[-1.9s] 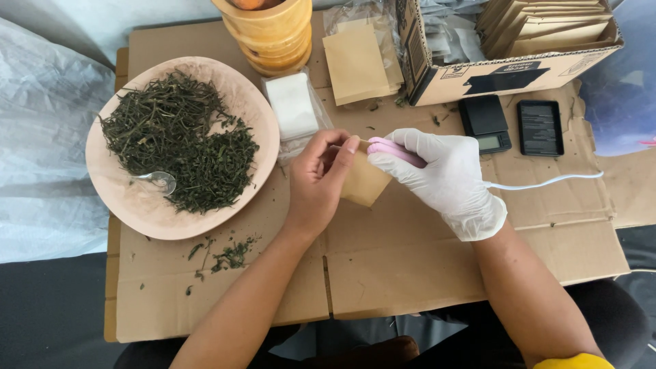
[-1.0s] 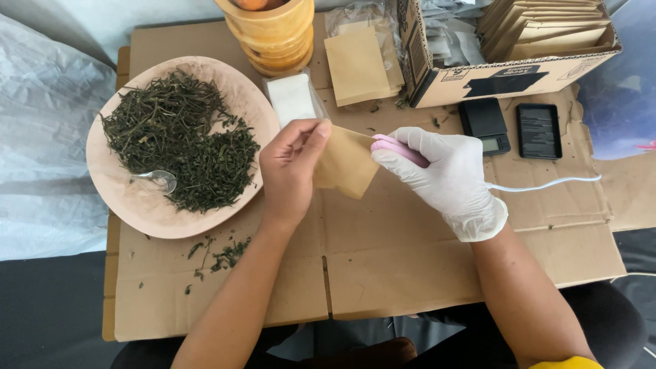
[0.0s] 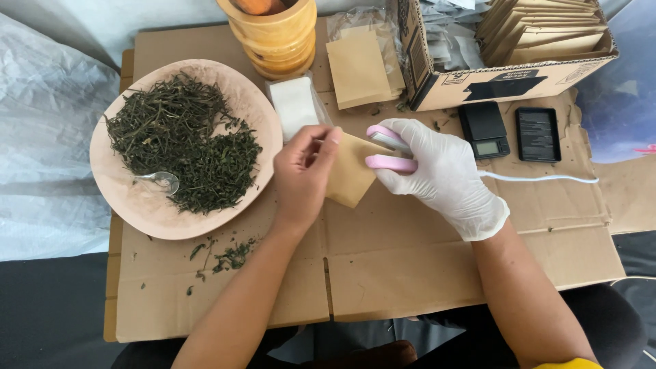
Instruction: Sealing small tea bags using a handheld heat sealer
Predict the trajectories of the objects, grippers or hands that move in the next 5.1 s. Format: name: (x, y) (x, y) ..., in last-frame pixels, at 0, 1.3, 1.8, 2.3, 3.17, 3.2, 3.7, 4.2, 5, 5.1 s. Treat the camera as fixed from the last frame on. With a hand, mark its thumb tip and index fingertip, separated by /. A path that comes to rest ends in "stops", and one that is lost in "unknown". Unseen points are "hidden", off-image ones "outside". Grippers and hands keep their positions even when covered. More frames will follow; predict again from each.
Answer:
pink handheld heat sealer: (406, 155) (423, 148) (419, 154) (415, 160) (401, 167) (404, 164) (413, 163) (411, 140) (401, 142) (400, 142)
brown paper pouch: (352, 170) (350, 167) (354, 171) (362, 183) (354, 137) (358, 132) (362, 124) (358, 124) (343, 131) (346, 133)
left hand: (336, 133)/(342, 135) (340, 141)/(334, 138) (350, 141)/(346, 140) (364, 155)/(358, 151) (333, 127)/(322, 106) (332, 126)/(324, 107) (371, 150)/(368, 179) (374, 149)/(362, 185) (382, 160)/(379, 173) (389, 161)/(385, 177)
right hand: (369, 173)/(380, 125) (391, 165)/(398, 136) (387, 171)/(395, 138) (382, 176)/(388, 142) (371, 179)/(386, 163) (370, 178)/(387, 161) (377, 169)/(387, 169) (399, 143)/(397, 138) (391, 146)/(389, 142) (393, 144)/(391, 141)

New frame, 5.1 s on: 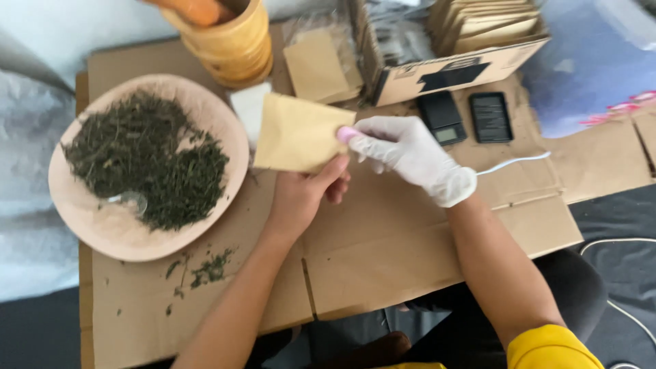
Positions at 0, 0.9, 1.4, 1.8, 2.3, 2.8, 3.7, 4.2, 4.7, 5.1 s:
pink handheld heat sealer: (357, 138) (375, 171) stops
brown paper pouch: (302, 135) (429, 122) (536, 5) (521, 16) (517, 30) (522, 30) (509, 30) (502, 36) stops
left hand: (346, 157)/(344, 174) (474, 147)/(455, 135) (499, 22)/(492, 18) (484, 34)/(475, 32) (480, 37)/(485, 34) (483, 36)/(486, 37) (465, 37)/(471, 44) (452, 9)/(455, 8) (296, 84)/(296, 62) (290, 107)/(287, 81)
right hand: (348, 141)/(347, 138) (480, 131)/(482, 94) (579, 6)/(582, 0) (561, 17)/(564, 9) (566, 18)/(563, 9) outside/(575, 7) (552, 25)/(557, 34) (547, 38)/(558, 38) (371, 95)/(374, 81) (333, 92)/(333, 86)

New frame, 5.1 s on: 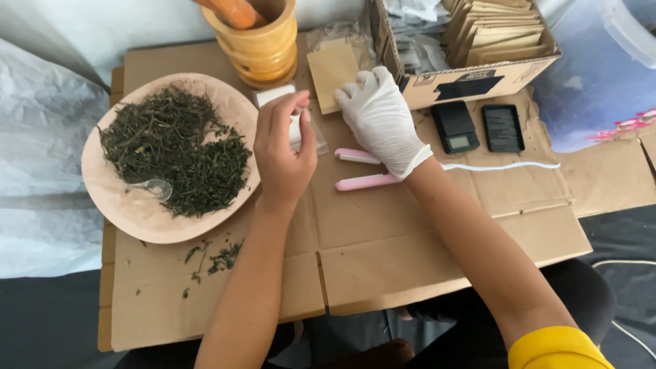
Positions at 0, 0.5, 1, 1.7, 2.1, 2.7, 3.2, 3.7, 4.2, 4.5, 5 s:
pink handheld heat sealer: (373, 171) (373, 171) (373, 171) (373, 171) (373, 171) (361, 180) (392, 133) (379, 157) (379, 158) (376, 160) (372, 153)
white tea bag: hidden hidden outside (346, 149) (349, 157) (287, 121) (334, 146) (354, 172) (358, 174) stops
left hand: (308, 117)/(307, 93) (324, 126)/(327, 106) (333, 136)/(338, 112) (344, 145)/(347, 133) (346, 140)/(344, 155) (282, 113)/(283, 112) (338, 140)/(332, 132) (364, 160)/(362, 152) (368, 167)/(369, 163) (372, 173)/(372, 173) (374, 166)/(367, 184)
right hand: (346, 104)/(348, 98) (419, 6)/outside outside/(435, 10) (364, 131)/(373, 126) (364, 137)/(377, 146) (343, 203)/(346, 148) (370, 133)/(369, 107) (358, 160)/(370, 143) (358, 161)/(373, 148) (359, 165)/(373, 151) (355, 160)/(371, 148)

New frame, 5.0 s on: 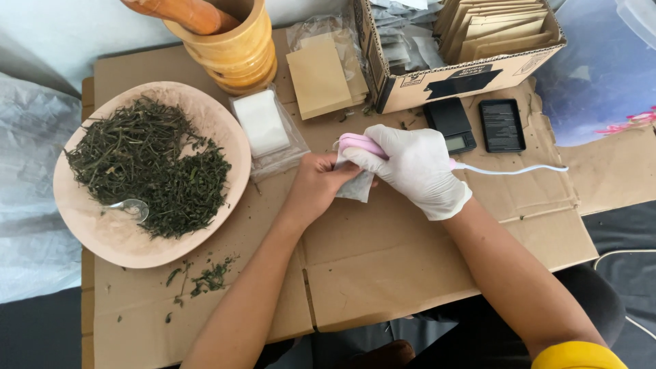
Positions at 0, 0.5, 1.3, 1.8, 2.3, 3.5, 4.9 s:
left hand: (370, 165)/(362, 185) (372, 164)/(365, 181) (367, 167)/(372, 175) (365, 165)/(368, 178) (365, 165)/(367, 178) (359, 163)/(362, 167) (365, 165)/(355, 187)
right hand: (351, 159)/(368, 145) (352, 153)/(363, 139) (353, 171)/(365, 141) (347, 167)/(360, 141) (348, 171)/(360, 140) (350, 166)/(361, 138) (350, 163)/(362, 132)

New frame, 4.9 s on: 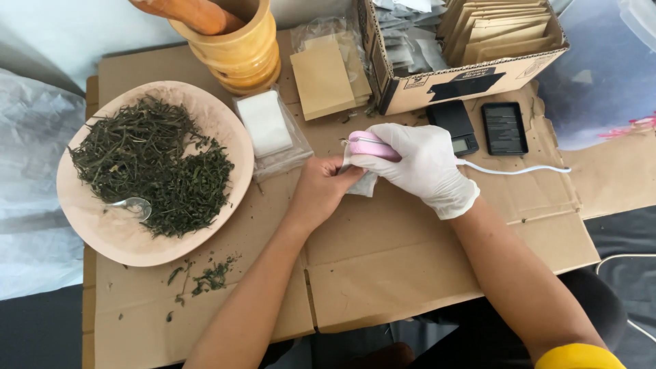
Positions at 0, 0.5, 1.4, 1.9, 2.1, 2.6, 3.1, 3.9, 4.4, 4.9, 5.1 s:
left hand: (366, 165)/(356, 188) (365, 169)/(369, 171) (364, 162)/(359, 184) (364, 161)/(363, 178) (364, 168)/(367, 174) (363, 165)/(355, 188) (366, 161)/(363, 180) (363, 168)/(366, 177) (363, 165)/(365, 184) (364, 168)/(361, 187) (365, 164)/(359, 183)
right hand: (351, 164)/(363, 133) (353, 176)/(365, 140) (354, 162)/(365, 135) (354, 170)/(365, 120) (355, 176)/(363, 137) (353, 158)/(365, 135) (357, 170)/(367, 118) (352, 171)/(364, 139) (346, 165)/(364, 137) (348, 161)/(368, 137) (351, 164)/(367, 126)

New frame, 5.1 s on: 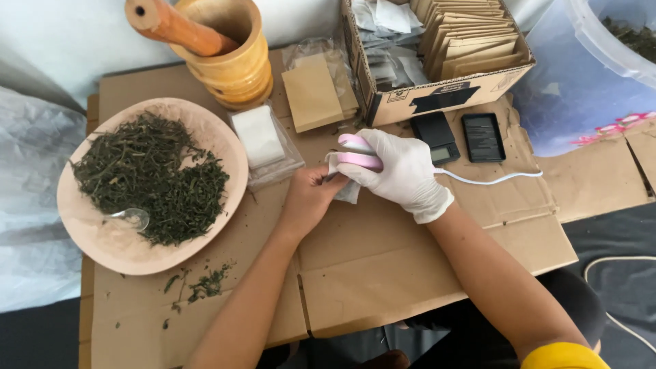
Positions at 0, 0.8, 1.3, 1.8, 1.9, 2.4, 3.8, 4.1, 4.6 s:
pink handheld heat sealer: (368, 156) (367, 157) (379, 139) (364, 159) (364, 163) (400, 124) (362, 162) (361, 166) (362, 167)
right hand: (339, 174)/(353, 138) (343, 176)/(356, 150) (358, 143)/(372, 133) (341, 181)/(352, 145) (340, 180)/(351, 150) (374, 136)/(385, 121) (337, 177)/(348, 149) (336, 186)/(347, 150) (335, 190)/(348, 157)

